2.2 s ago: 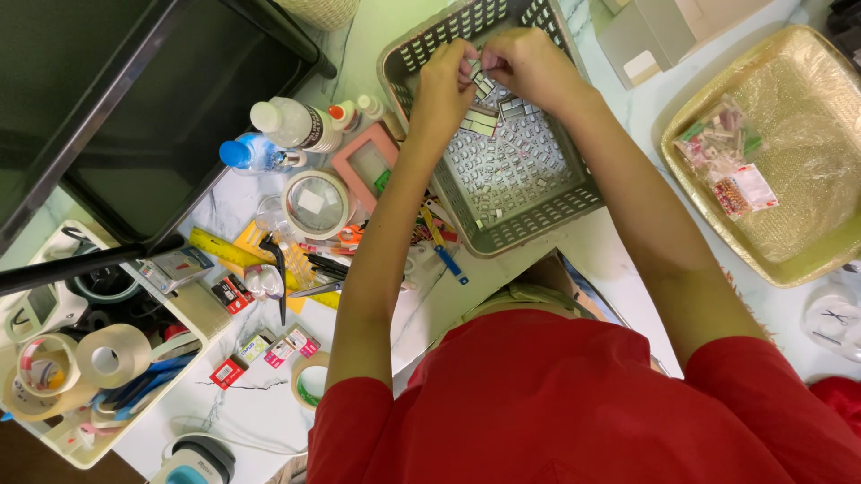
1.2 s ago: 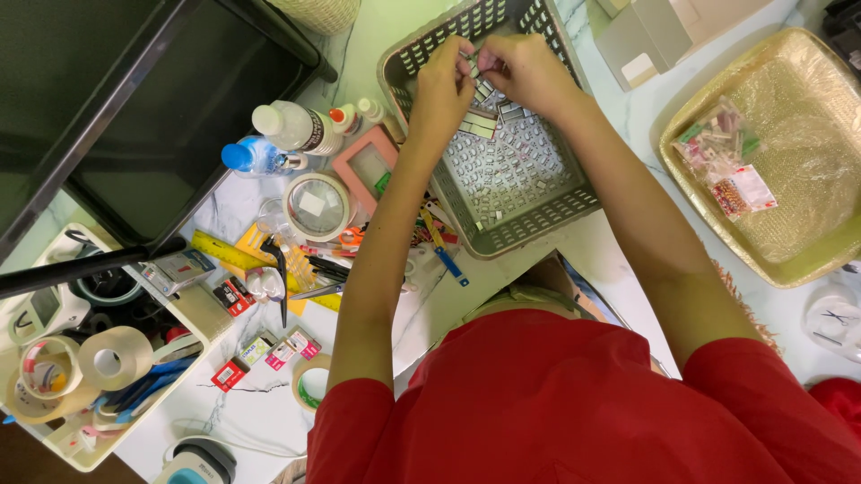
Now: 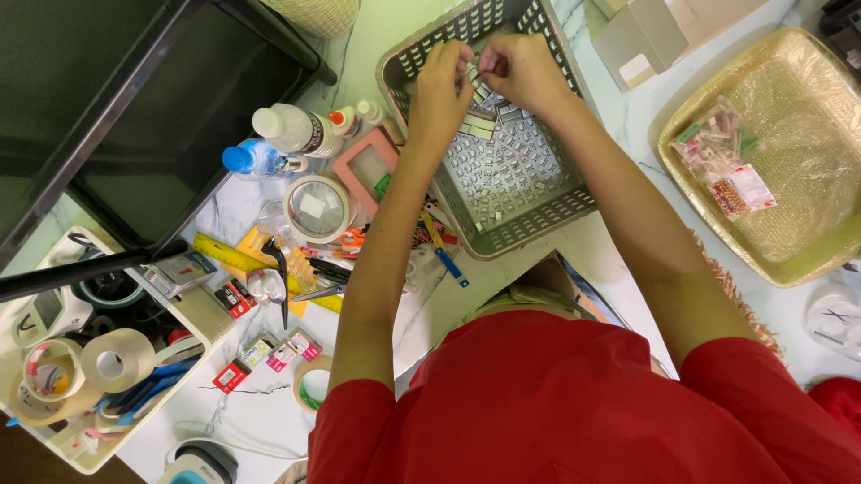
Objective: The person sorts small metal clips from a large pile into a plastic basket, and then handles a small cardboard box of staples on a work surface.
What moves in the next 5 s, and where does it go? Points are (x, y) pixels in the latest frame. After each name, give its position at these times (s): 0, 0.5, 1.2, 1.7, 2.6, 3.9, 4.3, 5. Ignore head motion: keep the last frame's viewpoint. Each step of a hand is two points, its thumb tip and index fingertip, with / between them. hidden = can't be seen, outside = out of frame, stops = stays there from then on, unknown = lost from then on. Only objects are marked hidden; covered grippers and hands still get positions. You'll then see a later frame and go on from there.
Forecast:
short silver staple strip: (474, 66) (476, 78) (479, 81) (480, 84) (477, 86) hidden hidden hidden
left hand: (466, 79)/(468, 56) (472, 85)/(469, 82) (471, 86)/(470, 80) (470, 87)/(469, 83) (474, 96)/(471, 87) (473, 88)/(467, 83) stops
right hand: (485, 76)/(486, 66) (488, 83)/(485, 75) (489, 98)/(491, 83) (491, 94)/(491, 84) (491, 89)/(492, 79) stops

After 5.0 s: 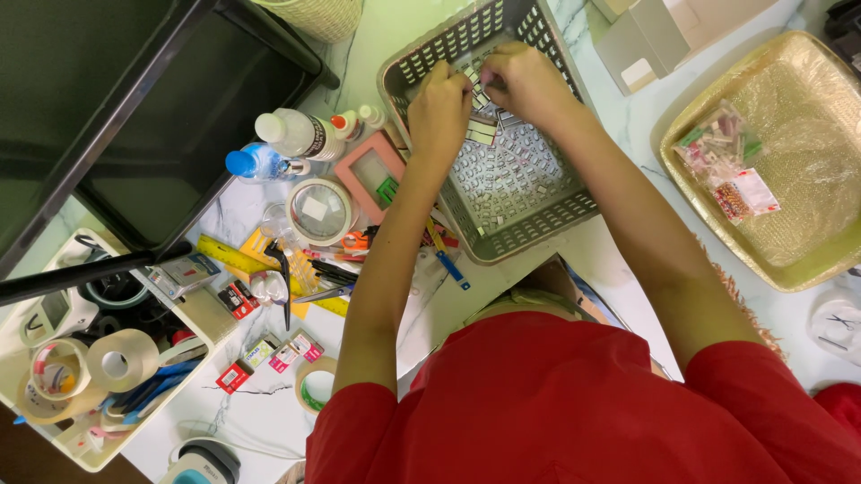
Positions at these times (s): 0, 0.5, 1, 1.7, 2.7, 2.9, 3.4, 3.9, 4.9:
left hand: (468, 94)/(468, 88) (472, 93)/(470, 83) (473, 93)/(472, 84) (474, 90)/(471, 84) (471, 93)/(465, 89) (471, 93)/(466, 91) (463, 107)/(462, 104) (470, 106)/(470, 104) (452, 100)/(458, 100)
right hand: (492, 90)/(491, 81) (493, 92)/(490, 80) (492, 91)/(491, 80) (490, 92)/(487, 80) (487, 87)/(489, 79) (489, 86)/(491, 80) (487, 111)/(491, 96) (487, 108)/(492, 98) (476, 151)/(483, 134)

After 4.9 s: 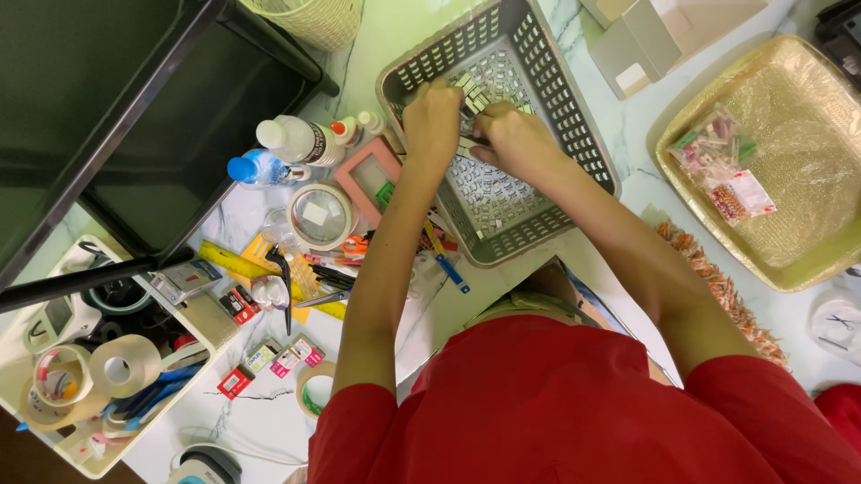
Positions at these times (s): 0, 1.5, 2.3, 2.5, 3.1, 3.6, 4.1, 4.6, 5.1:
left hand: (452, 105)/(458, 106) (443, 102)/(445, 92) (442, 105)/(440, 92) (447, 108)/(444, 93) (454, 107)/(450, 93) (468, 104)/(458, 82) (466, 100)/(456, 81) (452, 103)/(452, 93) (442, 103)/(445, 103)
right hand: (476, 155)/(483, 138) (474, 122)/(468, 115) (461, 105)/(462, 95) (468, 110)/(464, 98) (473, 111)/(466, 97) (476, 123)/(460, 95) (480, 116)/(470, 95) stops

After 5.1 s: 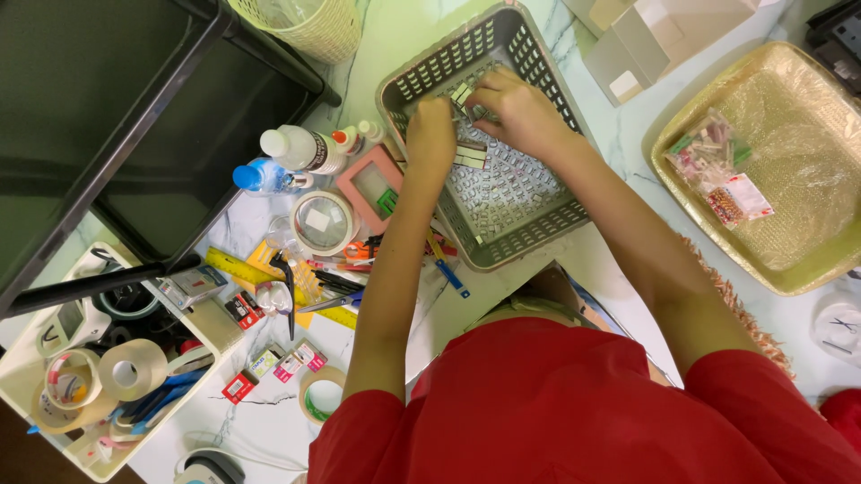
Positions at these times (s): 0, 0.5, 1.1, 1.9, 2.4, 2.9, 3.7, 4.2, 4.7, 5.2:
dark metal staple strip: (468, 101) (471, 101) (471, 102) (466, 109) (462, 114) (462, 116) (459, 116) (474, 120) stops
left hand: (444, 114)/(447, 114) (458, 108)/(461, 99) (464, 110)/(464, 93) (464, 110)/(459, 102) (461, 117)/(453, 112) (463, 120)/(454, 115) (461, 118)/(451, 113) (459, 123)/(447, 116) (477, 163)/(475, 149) (489, 143)/(466, 122)
right hand: (478, 127)/(471, 106) (476, 114)/(477, 89) (476, 115)/(475, 89) (472, 119)/(465, 101) (480, 128)/(469, 112) (475, 126)/(473, 114) (474, 125)/(474, 115) (477, 124)/(475, 109) (511, 132)/(509, 127) (497, 123)/(486, 104)

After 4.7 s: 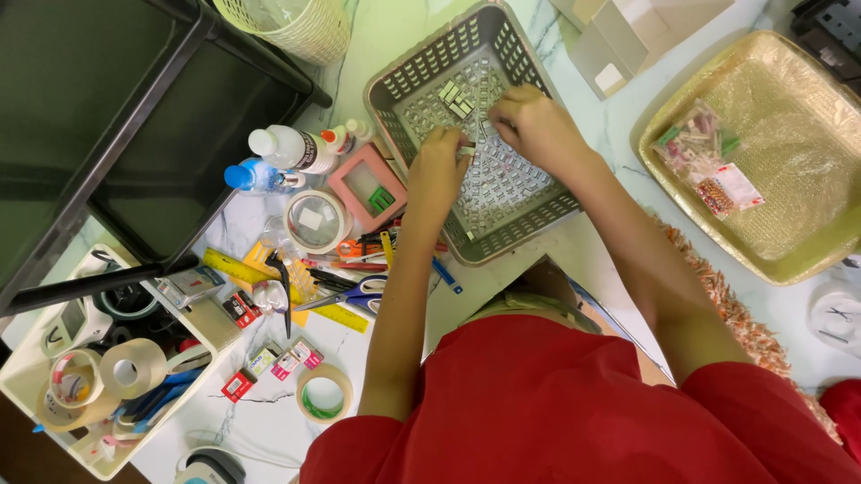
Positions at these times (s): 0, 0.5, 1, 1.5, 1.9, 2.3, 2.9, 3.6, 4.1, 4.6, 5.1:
left hand: (467, 158)/(464, 143) (479, 137)/(455, 118) (473, 141)/(457, 129) (472, 147)/(462, 138) (478, 212)/(477, 201) (474, 195)/(476, 196) (485, 192)/(491, 181) (500, 174)/(505, 167) (495, 176)/(503, 168) (499, 174)/(506, 172) (506, 158)/(511, 155)
right hand: (499, 126)/(497, 120) (485, 118)/(475, 99) (484, 118)/(480, 111) (487, 118)/(482, 113) (509, 206)/(505, 205) (505, 227)/(500, 223) (530, 198)/(522, 191) (526, 178)/(525, 163) (517, 177)/(515, 168) (514, 179)/(515, 161) (516, 166)/(515, 153)

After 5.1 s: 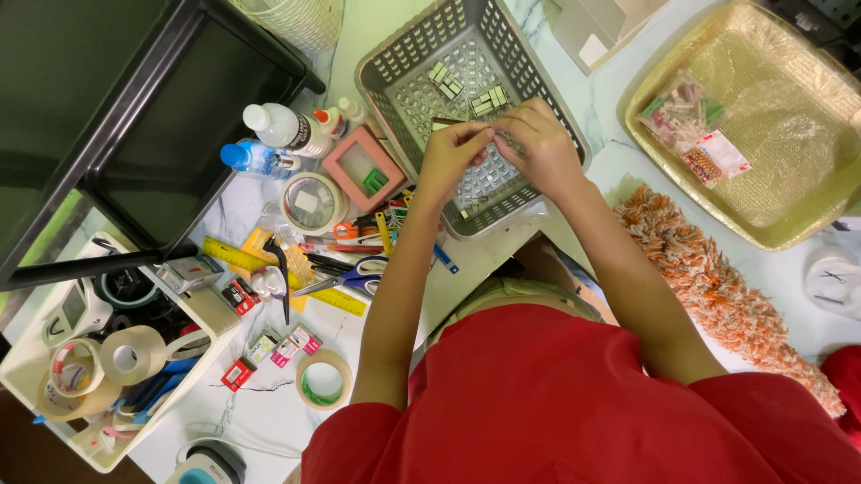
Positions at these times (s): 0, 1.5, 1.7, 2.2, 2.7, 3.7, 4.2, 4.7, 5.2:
small shiny staple segment: (464, 214) (464, 214) (464, 214) (464, 214) (464, 214) (454, 179) (450, 162) (464, 167) (470, 170)
left hand: (488, 133)/(494, 130) (471, 104)/(467, 104) (472, 162)/(467, 152) (475, 164)/(472, 162) (467, 188)/(476, 181) (451, 179)/(451, 173) (445, 168)/(449, 156) (456, 171)/(459, 158) (462, 175)/(462, 167)
right hand: (497, 139)/(495, 124) (495, 145)/(493, 137) (500, 162)/(496, 156) (492, 180)/(489, 179) (501, 181)/(490, 179) (464, 217)/(463, 214) (476, 157)/(474, 146) (474, 176)/(470, 165) (476, 183)/(478, 171)

